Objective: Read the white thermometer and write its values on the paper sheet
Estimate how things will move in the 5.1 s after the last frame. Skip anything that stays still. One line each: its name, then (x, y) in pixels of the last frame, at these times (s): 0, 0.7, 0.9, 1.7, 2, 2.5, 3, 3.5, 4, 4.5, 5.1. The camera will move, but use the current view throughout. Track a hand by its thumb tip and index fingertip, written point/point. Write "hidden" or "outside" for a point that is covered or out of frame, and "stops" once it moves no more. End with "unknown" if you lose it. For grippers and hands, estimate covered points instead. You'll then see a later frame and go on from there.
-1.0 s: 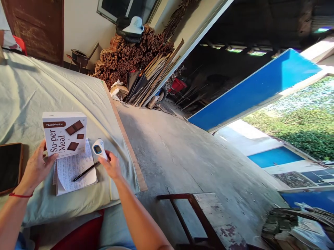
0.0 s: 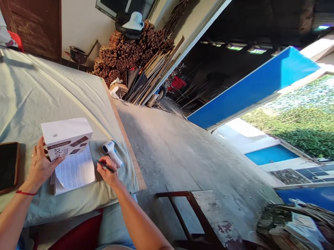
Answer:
white infrared thermometer: (112, 152) (112, 152) (112, 152) (112, 152) (112, 152) (112, 152) (112, 152) (112, 152) (112, 152) (112, 152) (85, 154)
white Super Meal box: (67, 138) (67, 139) (67, 139) (67, 139) (67, 139) (67, 139) (67, 139) (67, 139) (64, 136) (62, 133) (61, 133)
black pen: (106, 167) (101, 162) (100, 162) (100, 162) (99, 162) (101, 162) (100, 162) (101, 162) (105, 171) (74, 174) (74, 174)
left hand: (64, 156)/(44, 139) (65, 167)/(50, 151) stops
right hand: (99, 164)/(97, 163) (89, 163)/(89, 164) (88, 163)/(89, 164) (89, 163)/(89, 163) (89, 163)/(89, 164) (90, 163)/(90, 163) (90, 163)/(90, 163) (90, 163)/(91, 163) (99, 161)/(95, 160) (100, 160)/(99, 153) (87, 154)/(84, 165)

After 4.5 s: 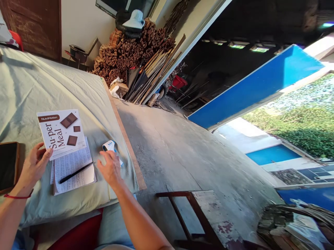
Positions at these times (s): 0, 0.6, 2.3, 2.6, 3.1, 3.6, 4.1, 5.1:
white infrared thermometer: (112, 151) (84, 154) (109, 150) (109, 150) (111, 153) stops
white Super Meal box: (62, 133) (61, 133) (63, 135) (64, 137) (69, 138) stops
black pen: (76, 173) (76, 173) (76, 173) (76, 173) (97, 160) (107, 159) (104, 160) (104, 160)
left hand: (52, 149)/(46, 143) (53, 150)/(50, 144) (55, 152)/(52, 143) (56, 154)/(48, 141) (57, 155)/(51, 141) (66, 167)/(53, 149) stops
right hand: (100, 160)/(99, 152) (86, 154)/(84, 165) (107, 155)/(111, 150) (102, 157)/(103, 150) (96, 162)/(95, 162) (93, 161)/(93, 161) stops

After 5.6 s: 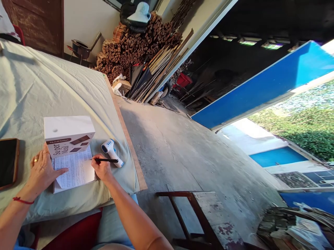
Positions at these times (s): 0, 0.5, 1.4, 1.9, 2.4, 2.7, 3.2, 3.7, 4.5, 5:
white infrared thermometer: (112, 152) (112, 152) (112, 152) (112, 152) (109, 149) (101, 149) (77, 153) (78, 153) (87, 154) (107, 149)
white Super Meal box: (69, 137) (69, 137) (69, 137) (66, 134) (63, 131) (63, 130) (62, 131) (62, 131) (63, 131) (73, 136)
black pen: (105, 160) (106, 160) (107, 160) (101, 172) (71, 175) stops
right hand: (92, 160)/(92, 161) (93, 160)/(92, 160) (94, 160)/(93, 161) (100, 162)/(95, 160) (107, 156)/(112, 147) (98, 156)/(98, 158) (77, 154)/(78, 160) (77, 154)/(77, 161) (86, 156)/(86, 161) (106, 155)/(109, 148)

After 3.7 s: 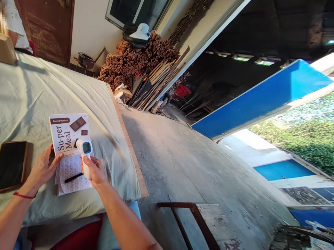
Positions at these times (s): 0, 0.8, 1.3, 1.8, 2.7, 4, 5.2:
white infrared thermometer: (86, 155) (93, 157) (110, 154) (113, 157) stops
white Super Meal box: (69, 135) (70, 135) (79, 140) (76, 143) stops
black pen: (75, 177) (75, 177) (75, 177) (83, 170) (107, 165) stops
left hand: (63, 153)/(61, 146) (65, 155)/(60, 145) (64, 158)/(54, 139) (66, 165)/(53, 147) (69, 171)/(57, 149) stops
right hand: (84, 156)/(83, 164) (92, 159)/(91, 164) (109, 160)/(112, 153) (95, 169)/(93, 170) (93, 167)/(93, 167) stops

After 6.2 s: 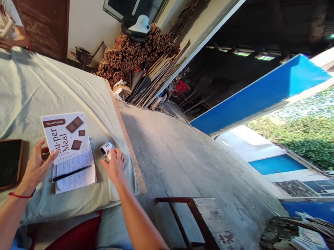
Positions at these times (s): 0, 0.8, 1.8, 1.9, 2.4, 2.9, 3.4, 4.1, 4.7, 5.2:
white infrared thermometer: (108, 150) (82, 155) (81, 160) (81, 160) (102, 150) (108, 151) (112, 155) stops
white Super Meal box: hidden (65, 135) (66, 136) (65, 136) (66, 137) (71, 138) stops
black pen: (72, 173) (72, 173) (72, 173) (72, 173) (72, 173) (72, 173) (75, 172) (109, 161) stops
right hand: (103, 160)/(108, 151) (80, 158)/(83, 166) (80, 161)/(76, 162) (81, 160)/(76, 161) (98, 158)/(99, 156) (106, 158)/(108, 152) (89, 170)/(86, 171) (93, 162)/(95, 164) stops

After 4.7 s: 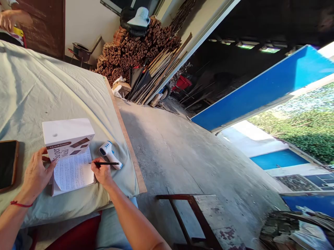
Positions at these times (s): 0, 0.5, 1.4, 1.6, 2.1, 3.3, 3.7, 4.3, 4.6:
white infrared thermometer: (110, 154) (110, 154) (110, 154) (110, 154) (110, 154) (110, 154) (124, 147) (110, 151) (82, 157)
white Super Meal box: (68, 138) (68, 138) (68, 138) (68, 138) (68, 138) (60, 135) stops
black pen: (105, 163) (105, 164) (106, 164) (106, 164) (107, 164) (66, 179) stops
right hand: (90, 163)/(92, 165) (92, 163)/(93, 164) (93, 163)/(93, 164) (93, 163)/(93, 164) (95, 163)/(94, 164) (82, 175)/(82, 171) (113, 155)/(119, 146) (110, 158)/(111, 150) (86, 162)/(82, 157)

